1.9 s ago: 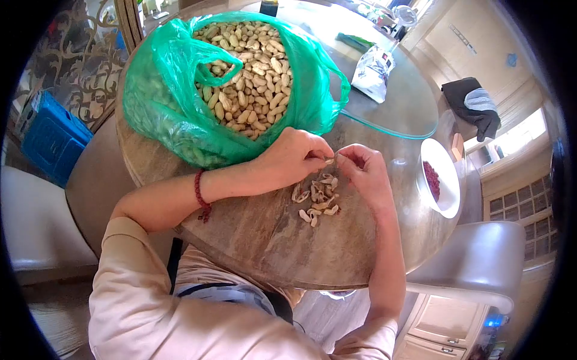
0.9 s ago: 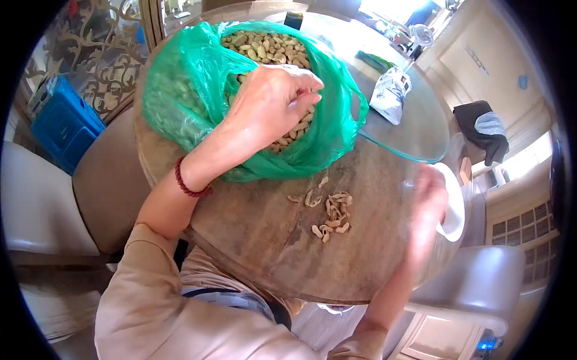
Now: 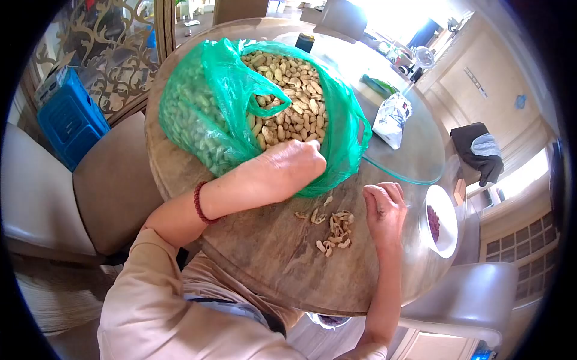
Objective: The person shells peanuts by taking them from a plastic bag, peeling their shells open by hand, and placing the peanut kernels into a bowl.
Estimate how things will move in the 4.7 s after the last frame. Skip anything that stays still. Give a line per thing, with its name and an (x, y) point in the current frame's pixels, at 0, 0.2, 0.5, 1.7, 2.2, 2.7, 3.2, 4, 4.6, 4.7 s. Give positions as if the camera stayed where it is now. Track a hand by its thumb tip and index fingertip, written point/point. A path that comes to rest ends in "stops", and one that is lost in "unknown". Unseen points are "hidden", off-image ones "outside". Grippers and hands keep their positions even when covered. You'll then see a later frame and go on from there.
peanut in shell: hidden hidden hidden (362, 201) (358, 198) (359, 206) (356, 207) (359, 196) (350, 226) (347, 232)
left hand: (305, 172)/(302, 171) (299, 163)/(297, 162) (296, 159)/(296, 160) (358, 194)/(367, 196) (357, 193)/(363, 188) (358, 201)/(361, 197) (357, 217)/(363, 203) (354, 198)/(359, 192) (342, 232)/(343, 225) (339, 242)/(341, 236)
right hand: (369, 192)/(369, 190) (371, 193)/(372, 190) (369, 195)/(371, 191) (370, 198)/(373, 195) (361, 201)/(360, 197) (358, 209)/(360, 201) (356, 206)/(355, 208) (373, 196)/(362, 193) (355, 217)/(353, 214) (353, 226)/(351, 220)

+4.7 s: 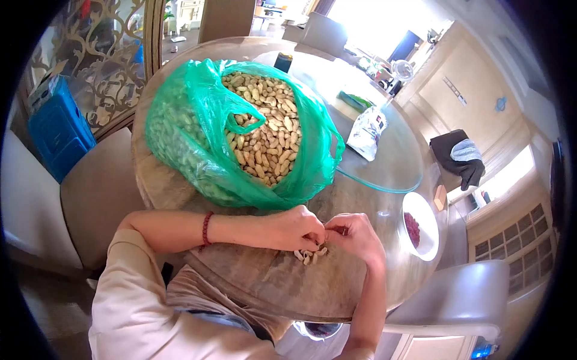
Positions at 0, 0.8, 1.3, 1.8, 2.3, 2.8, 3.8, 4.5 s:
peanut in shell: hidden hidden (332, 196) (334, 215) (333, 220) (330, 213) (328, 205) (327, 199)
left hand: (315, 249)/(317, 244) (284, 167)/(285, 160) (323, 185)/(330, 185) (327, 202)/(333, 209) (334, 226)/(340, 214) (328, 217)/(331, 213) (326, 205)/(330, 200) (322, 197)/(326, 192)
right hand: (328, 234)/(327, 229) (333, 222)/(333, 218) (332, 214)/(341, 197) (332, 220)/(337, 206) (333, 216)/(336, 219) (335, 211)/(331, 213) (334, 202)/(326, 204) (330, 204)/(324, 198)

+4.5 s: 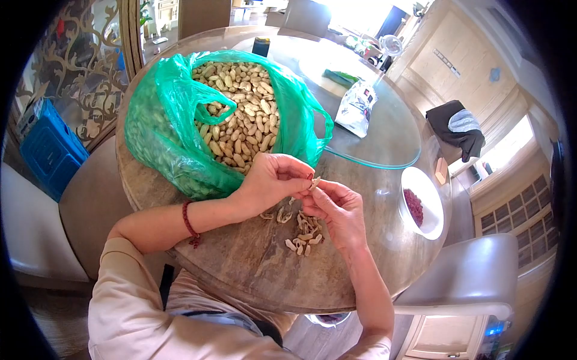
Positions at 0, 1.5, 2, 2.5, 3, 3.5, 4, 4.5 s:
peanut in shell: (314, 183) (316, 186) (316, 187) (317, 187) (317, 187) (320, 195) hidden hidden
left hand: (307, 181)/(311, 175) (309, 186)/(317, 179) (307, 189)/(317, 184) (308, 189)/(317, 185) (309, 188)/(318, 184) (313, 195)/(322, 191) (286, 216)/(298, 203) (278, 218)/(285, 212)
right hand: (317, 188)/(310, 182) (321, 192)/(315, 183) (322, 190)/(312, 182) (323, 190)/(313, 183) (323, 189)/(314, 184) (394, 174)/(397, 164) (420, 182)/(419, 174) (314, 213)/(296, 198)

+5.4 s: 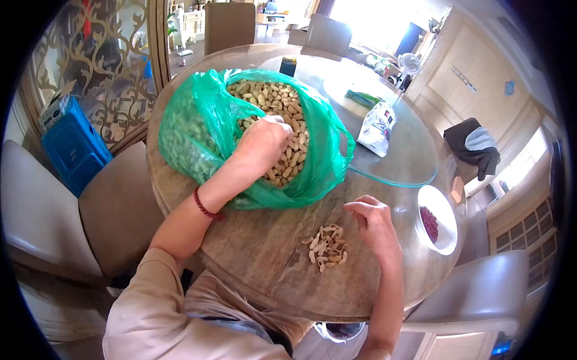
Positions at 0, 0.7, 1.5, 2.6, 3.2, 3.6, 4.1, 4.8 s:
peanut in shell: hidden (347, 204) (340, 212) (338, 225) hidden hidden hidden hidden
left hand: (284, 138)/(287, 137) (338, 203)/(343, 200) (338, 221)/(347, 207) (331, 236)/(349, 219) (322, 203)/(320, 198) (317, 189)/(321, 183) (262, 143)/(259, 142) (331, 200)/(337, 190)
right hand: (358, 216)/(348, 206) (341, 213)/(342, 202) (341, 212)/(340, 211) (347, 230)/(342, 224) (345, 228)/(343, 222) (348, 226)/(346, 220) unknown

